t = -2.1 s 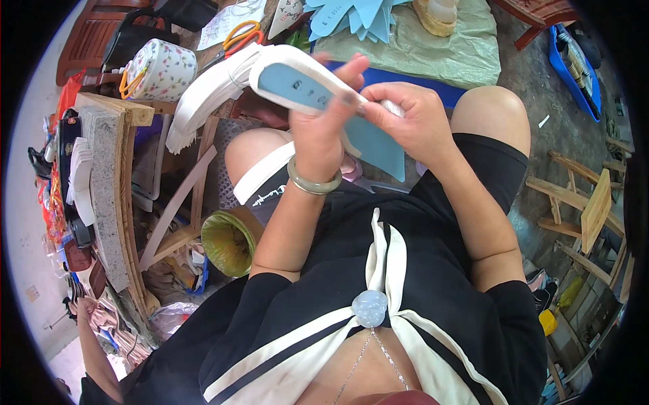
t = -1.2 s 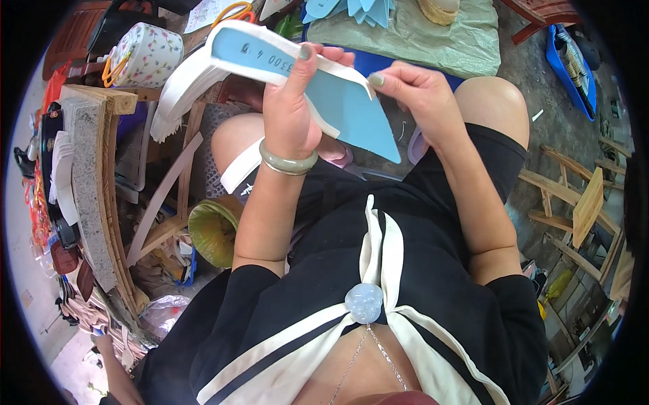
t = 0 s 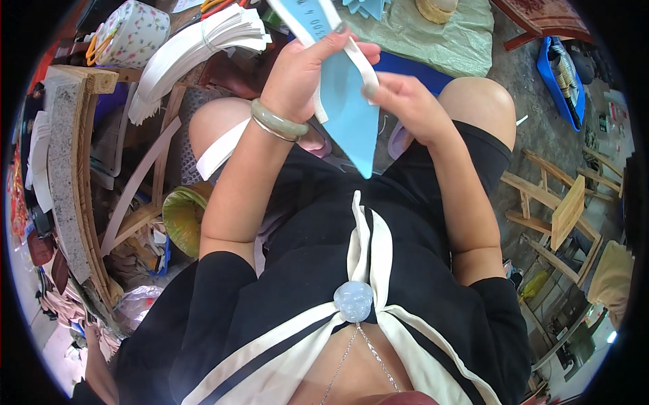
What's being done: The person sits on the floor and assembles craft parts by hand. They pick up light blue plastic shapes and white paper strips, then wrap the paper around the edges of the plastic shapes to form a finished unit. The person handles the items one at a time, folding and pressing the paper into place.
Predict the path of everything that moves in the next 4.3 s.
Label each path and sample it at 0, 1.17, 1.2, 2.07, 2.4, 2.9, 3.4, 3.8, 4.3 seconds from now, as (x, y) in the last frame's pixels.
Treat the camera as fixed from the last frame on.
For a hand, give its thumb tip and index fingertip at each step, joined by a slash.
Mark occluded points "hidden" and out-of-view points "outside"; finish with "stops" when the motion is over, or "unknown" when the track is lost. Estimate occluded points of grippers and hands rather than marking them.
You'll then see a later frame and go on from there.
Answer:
light blue pointed insole with grid heel: (337, 76) (367, 101) (370, 101) (359, 72) (365, 79) (375, 76) (370, 91) (388, 80) (379, 95)
white edging strip: (357, 56) (400, 86) (401, 86) (374, 86) (376, 89) (391, 84) (384, 86) (415, 66) (404, 80)
left hand: (341, 29)/(355, 36) (392, 44)/(405, 80) (389, 38)/(407, 78) (361, 93)/(352, 69) (369, 98)/(357, 76) (378, 90)/(359, 73) (364, 35)/(379, 46) (387, 80)/(400, 84) (369, 89)/(411, 116)
right hand: (363, 78)/(355, 98) (401, 21)/(375, 11) (401, 19)/(377, 4) (387, 74)/(378, 41) (378, 77)/(377, 43) (412, 34)/(386, 24) (393, 22)/(387, 12) (437, 11)/outside (405, 29)/(373, 10)

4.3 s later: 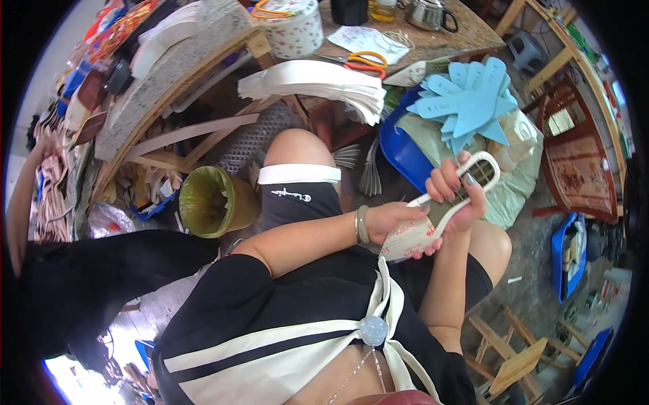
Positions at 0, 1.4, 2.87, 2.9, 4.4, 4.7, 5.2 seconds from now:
light blue pointed insole with grid heel: (438, 213) hidden (303, 65) stops
white edging strip: (452, 211) hidden hidden hidden (321, 69) stops
white edging strip: hidden hidden (298, 137) (300, 134) (462, 169) (445, 148) (437, 159)
light blue insole with red-printed underside: (416, 73) (416, 73) (416, 73) (416, 73) (445, 74) (435, 54) (426, 97)
left hand: (427, 204)/(441, 235) (329, 93)/(320, 67) (260, 152)/(270, 136) (253, 151)/(263, 135) (439, 84)/(450, 85) (434, 69)/(446, 62) (408, 123)/(422, 115)
right hand: (473, 181)/(464, 158) (412, 173)/(410, 164) (348, 130)/(348, 126) (357, 127)/(357, 123) (480, 132)/(480, 123) (465, 111)/(466, 104) (445, 154)/(445, 145)

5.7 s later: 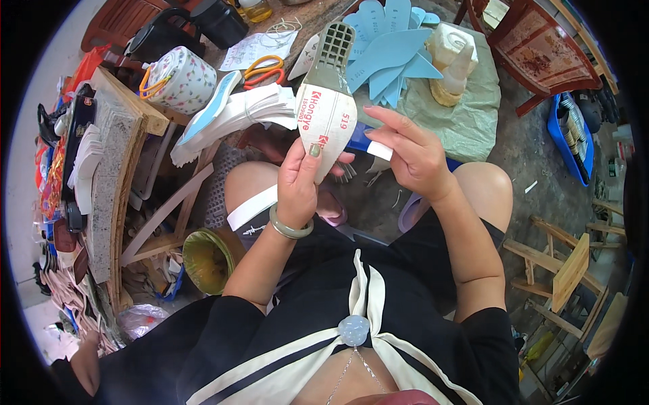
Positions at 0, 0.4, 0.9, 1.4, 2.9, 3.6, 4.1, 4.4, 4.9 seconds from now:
white edging strip: (380, 151) (369, 236) (373, 250) (371, 247) (408, 143) (406, 149) (408, 154) (400, 150) (396, 163)
light blue insole with red-printed underside: (327, 101) (388, 123) (479, 126) (480, 125) (471, 133) stops
light blue pointed insole with grid heel: (386, 56) (386, 56) (386, 56) (386, 56) (375, 63) (368, 141) (370, 142) (374, 143) (381, 128)
left hand: (314, 148)/(329, 132) (347, 169)/(360, 158) (432, 140)/(449, 128) (453, 132)/(460, 128) (368, 48)/(373, 40) (360, 104)/(356, 96) (366, 113)/(359, 102) (371, 116)/(364, 101) (378, 119)/(372, 101)
right hand: (392, 142)/(376, 133) (375, 226)/(366, 219) (379, 240)/(371, 230) (380, 234)/(371, 226) (404, 118)/(398, 114) (404, 119)/(396, 110) (402, 119)/(392, 113) (404, 121)/(396, 120) (402, 122)/(401, 116)

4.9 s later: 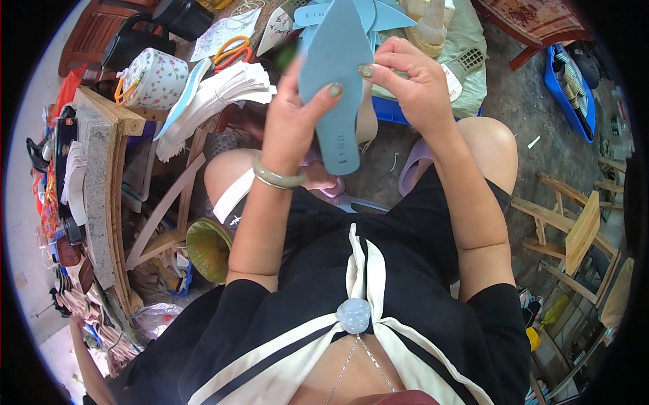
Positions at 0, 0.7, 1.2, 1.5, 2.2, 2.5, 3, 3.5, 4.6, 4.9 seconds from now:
white edging strip: (368, 116) (332, 84) (320, 79) (327, 79) (334, 89) (334, 91) (349, 117) (335, 107) (308, 97) (323, 125)
light blue pointed insole with grid heel: (338, 79) (283, 74) (286, 74) (294, 74) (300, 74) (309, 77) (331, 90) (294, 76) (263, 82) (232, 123)
left hand: (334, 71)/(330, 56) (250, 64)/(296, 37) (251, 66)/(304, 43) (252, 63)/(313, 50) (262, 58)/(307, 46) (282, 61)/(318, 54) (319, 66)/(343, 67) (312, 85)/(318, 78) (278, 100)/(288, 73) (316, 120)/(315, 90)
right hand: (366, 72)/(365, 66) (337, 79)/(329, 64) (330, 81)/(323, 77) (341, 78)/(331, 78) (337, 85)/(326, 88) (331, 98)/(333, 93) (350, 67)/(345, 83) (344, 91)/(335, 65) (336, 118)/(342, 103) (327, 129)/(334, 115)

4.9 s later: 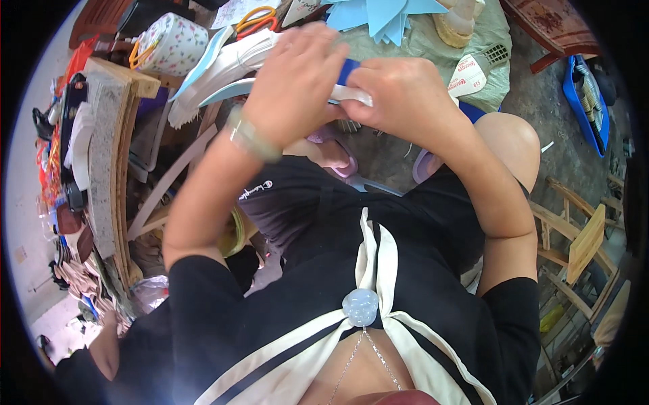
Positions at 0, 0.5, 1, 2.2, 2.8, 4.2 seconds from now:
white edging strip: (351, 95) (389, 69) (390, 52) (306, 34) (283, 45) (471, 35)
light blue pointed insole with grid heel: (253, 89) (362, 93) (336, 122) (331, 92) (318, 95) (472, 72)
left hand: (343, 91)/(345, 60) (357, 108)/(357, 91) (375, 99)/(378, 82) (300, 47)/(335, 28) (296, 59)/(309, 49) (363, 86)/(379, 60)
right hand: (355, 99)/(363, 86) (409, 57)/(395, 46) (424, 42)/(420, 25) (349, 78)/(348, 63) (360, 95)/(355, 79) (493, 66)/(485, 60)

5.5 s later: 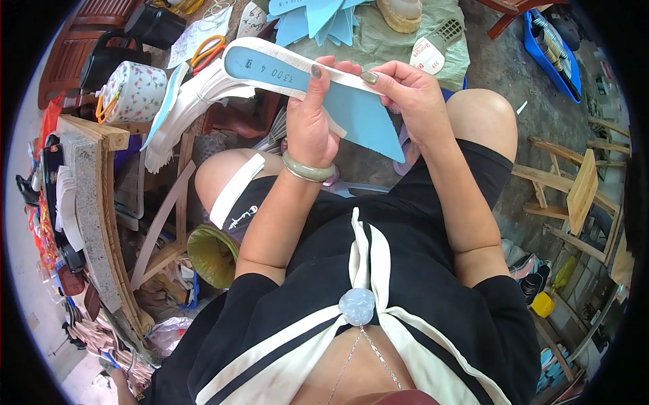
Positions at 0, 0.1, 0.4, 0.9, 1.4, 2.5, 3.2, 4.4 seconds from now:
white edging strip: (284, 55) (283, 56) (267, 50) (288, 45) (346, 71) (341, 52) (361, 76) (367, 94)
light blue pointed insole with grid heel: (322, 93) (320, 95) (305, 87) (313, 89) (337, 93) (341, 100) (335, 143) (323, 96)
left hand: (314, 66)/(331, 58) (311, 69)/(326, 60) (295, 58)/(309, 49) (315, 59)/(327, 53) (333, 58)/(346, 54) (346, 72)/(359, 78) (375, 91)/(378, 112) (346, 102)/(342, 66)
right hand: (372, 77)/(366, 77) (369, 78)/(363, 81) (367, 81)/(364, 84) (361, 82)/(355, 83) (366, 93)/(356, 107) (357, 115)/(354, 131) (374, 58)/(357, 51) (358, 104)/(358, 57)

